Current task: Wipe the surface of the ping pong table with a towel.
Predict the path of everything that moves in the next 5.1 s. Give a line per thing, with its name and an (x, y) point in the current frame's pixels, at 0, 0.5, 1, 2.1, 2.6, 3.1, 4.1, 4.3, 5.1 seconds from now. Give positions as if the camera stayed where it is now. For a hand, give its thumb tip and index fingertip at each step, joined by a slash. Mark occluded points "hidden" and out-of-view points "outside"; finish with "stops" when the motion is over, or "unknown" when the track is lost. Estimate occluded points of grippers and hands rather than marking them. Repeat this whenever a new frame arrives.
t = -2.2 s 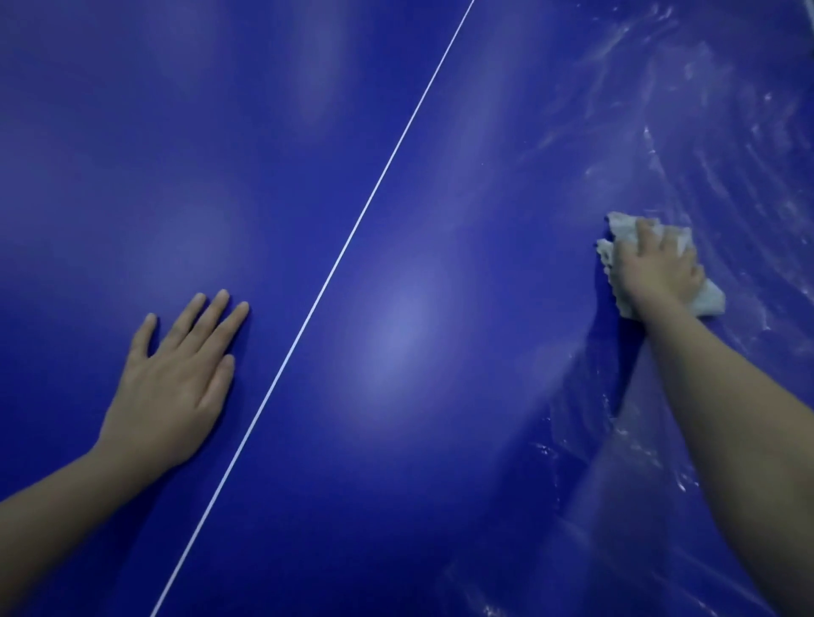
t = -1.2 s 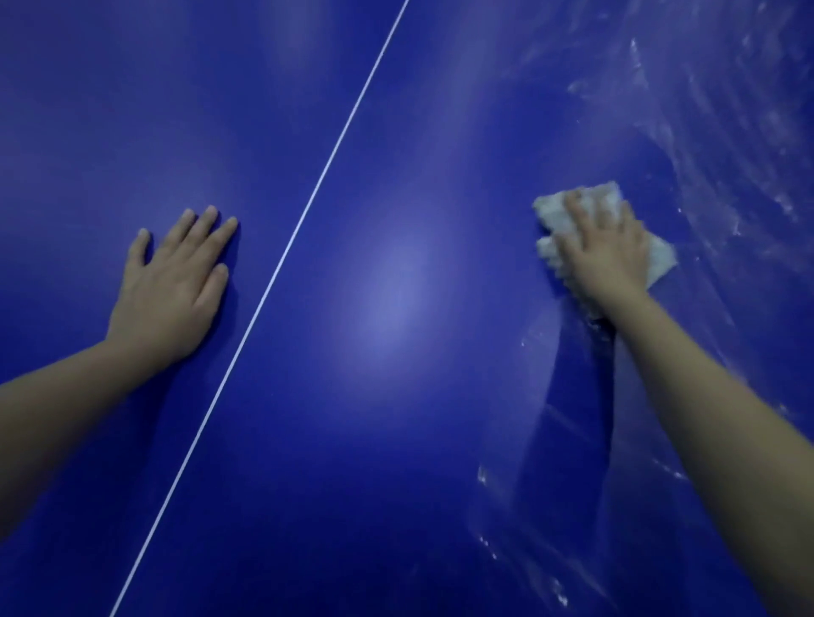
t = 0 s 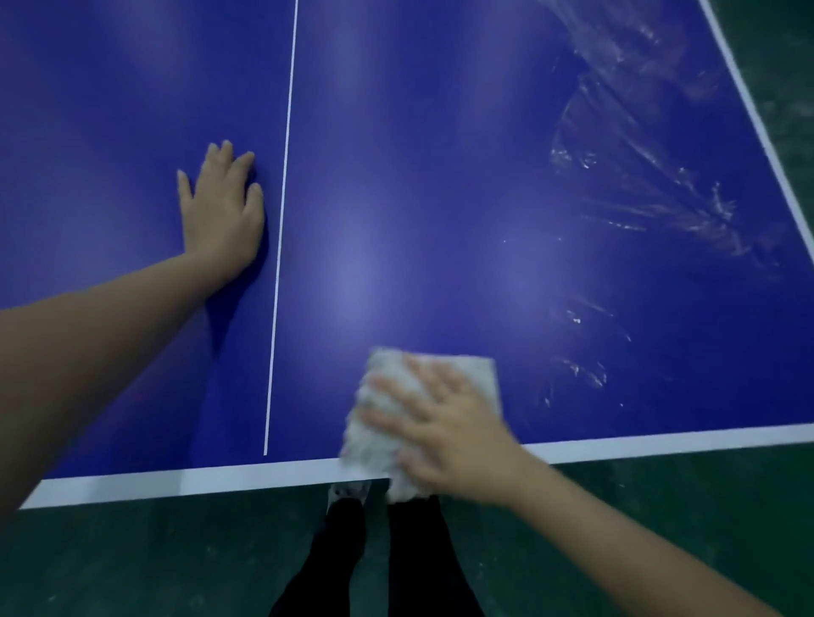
light grey towel: (420, 420) (467, 393) (683, 328) (545, 218) (654, 138) (715, 165) (696, 337) (552, 376) (751, 387)
left hand: (247, 181)/(243, 150) (397, 231)/(383, 193) (393, 238)/(380, 194) (387, 210)/(356, 187) (343, 233)/(317, 208) (328, 233)/(308, 209) (451, 306)/(445, 267) (455, 309)/(451, 268) (474, 307)/(462, 269)
right hand: (398, 447)/(369, 396) (434, 405)/(425, 354) (651, 301)/(656, 270) (538, 243)/(504, 213) (626, 125)/(618, 101) (685, 150)/(684, 124) (665, 311)/(671, 280) (535, 384)/(513, 343) (722, 374)/(722, 334)

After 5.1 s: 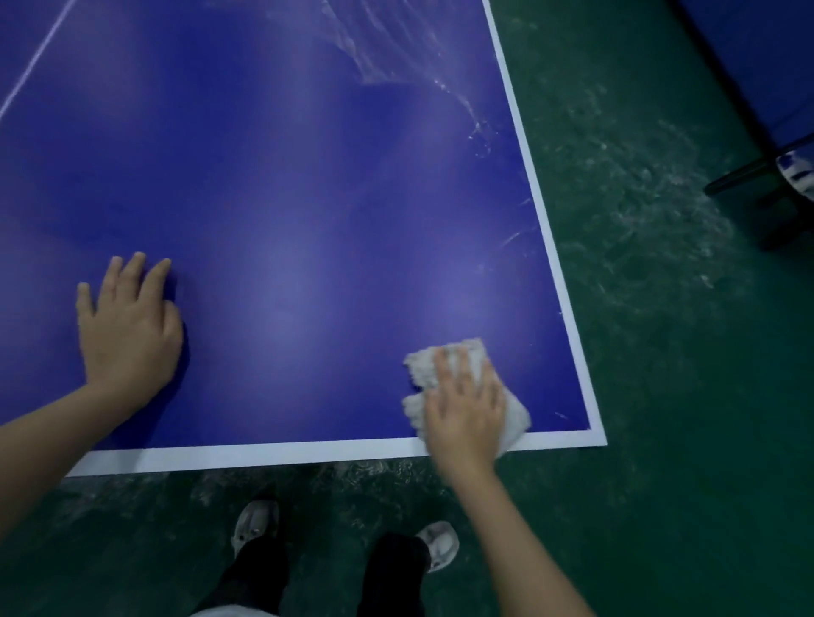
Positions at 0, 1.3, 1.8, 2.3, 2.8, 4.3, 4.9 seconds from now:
light grey towel: (462, 397) (523, 366) (504, 249) (461, 301) (340, 245) (554, 397) (482, 166)
left hand: (162, 305)/(157, 266) (352, 344)/(309, 324) (351, 347)/(309, 327) (338, 363)/(291, 353) (344, 386)/(298, 393) (574, 484)/(539, 499) (526, 325)/(498, 328)
right hand: (434, 383)/(444, 344) (521, 393)/(481, 373) (490, 270)/(458, 252) (469, 323)/(428, 325) (345, 263)/(300, 264) (585, 416)/(560, 448) (470, 175)/(446, 157)

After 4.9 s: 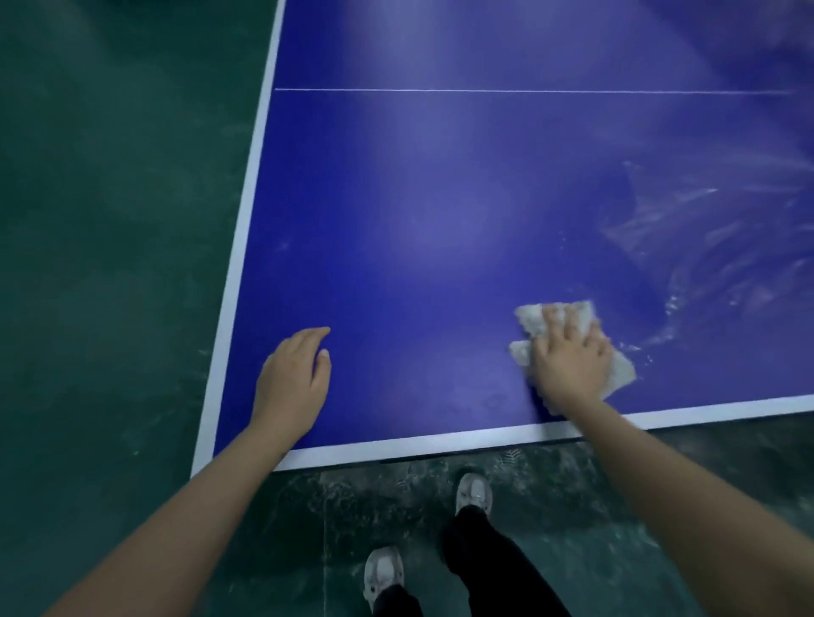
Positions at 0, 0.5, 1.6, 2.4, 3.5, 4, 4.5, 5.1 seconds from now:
light grey towel: (567, 356) (558, 284) (570, 189) (542, 172) (664, 202) (605, 398) (577, 390) (694, 387)
left hand: (322, 349)/(323, 327) (433, 268)/(423, 243) (470, 222)/(443, 222) (467, 218)/(445, 205) (470, 217)/(452, 197) stops
right hand: (539, 335)/(549, 306) (536, 287)/(520, 261) (556, 195)/(539, 178) (529, 177)/(510, 162) (640, 191)/(634, 174) (590, 422)/(556, 379) (560, 405)/(533, 371) (681, 405)/(638, 379)

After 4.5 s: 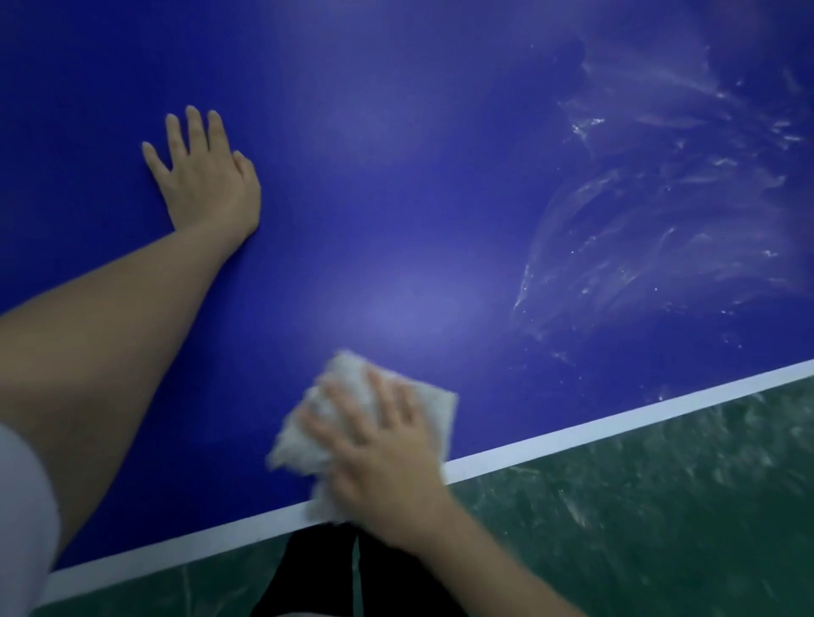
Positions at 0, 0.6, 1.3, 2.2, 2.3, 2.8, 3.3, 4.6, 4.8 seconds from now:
light grey towel: (365, 435) (515, 413) (547, 188) (517, 45) (473, 87) outside (530, 135) (634, 322) (536, 367)
left hand: (233, 151)/(202, 110) (233, 151)/(202, 109) (411, 125)/(389, 90) (426, 128)/(391, 105) (426, 128)/(392, 106) (420, 130)/(391, 106) (425, 125)/(394, 98) (290, 332)/(274, 303) (250, 423)/(233, 386)
right hand: (330, 467)/(312, 408) (497, 436)/(452, 404) (530, 197)/(509, 166) (499, 38)/(487, 6) (459, 96)/(434, 66) outside (521, 151)/(485, 130) (610, 319)/(591, 287) (508, 376)/(489, 337)

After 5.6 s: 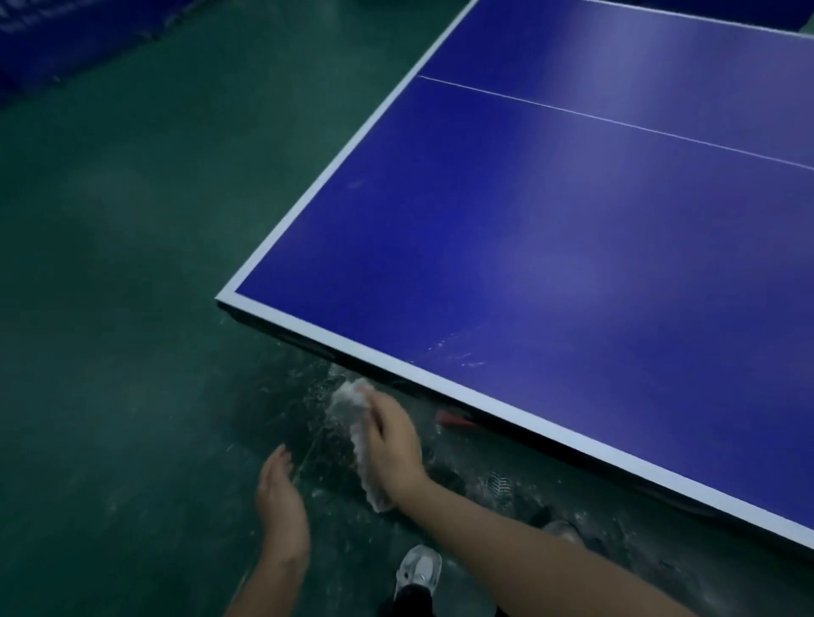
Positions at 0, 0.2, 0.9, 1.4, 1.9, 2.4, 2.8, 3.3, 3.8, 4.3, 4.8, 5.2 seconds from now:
light grey towel: (360, 439) (331, 459) (397, 431) (646, 382) (424, 352) (654, 385) outside outside outside outside outside outside
left hand: (288, 459)/(295, 448) (331, 437)/(340, 428) (358, 399)/(394, 402) (389, 312)/(391, 286) (378, 302)/(385, 284) (442, 310)/(444, 297) (603, 343)/(603, 323) (766, 342)/(757, 314) (783, 323)/(771, 291) (787, 323)/(779, 290) (795, 326)/(762, 302) (805, 324)/(771, 295)
right hand: (359, 406)/(347, 389) (335, 438)/(314, 428) (366, 451)/(350, 411) (631, 349)/(644, 330) (387, 362)/(380, 330) (626, 362)/(624, 334) outside outside outside/(799, 445) outside outside/(813, 356) outside

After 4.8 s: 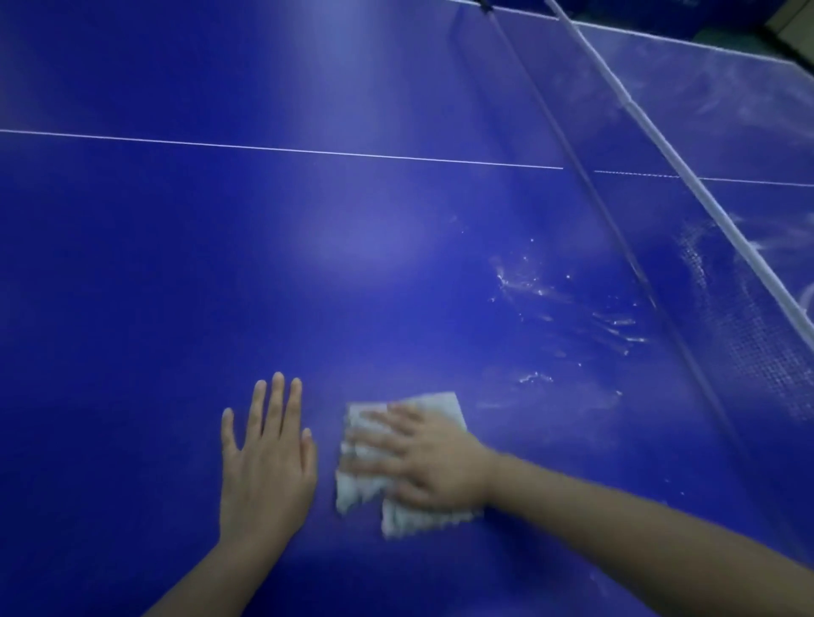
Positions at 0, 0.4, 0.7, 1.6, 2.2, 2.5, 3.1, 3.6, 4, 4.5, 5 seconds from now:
light grey towel: (407, 463) (544, 248) (409, 304) (287, 264) (550, 334) (515, 483) (448, 609) (703, 603) outside (671, 460) (617, 322)
left hand: (303, 433)/(286, 391) (313, 425)/(290, 380) (273, 370)/(245, 338) (286, 369)/(251, 335) (271, 375)/(246, 342) (269, 370)/(242, 339) (303, 389)/(284, 345) (387, 461)/(384, 411) (387, 463)/(386, 414) (445, 410)/(432, 365) (475, 367)/(446, 334)
right hand: (381, 476)/(351, 448) (530, 230)/(535, 216) (391, 309)/(366, 294) (264, 269)/(236, 249) (526, 333)/(504, 311) (513, 502)/(472, 482) outside/(400, 582) (674, 565)/(653, 508) outside/(466, 614) (642, 434)/(646, 397) (600, 304)/(598, 278)

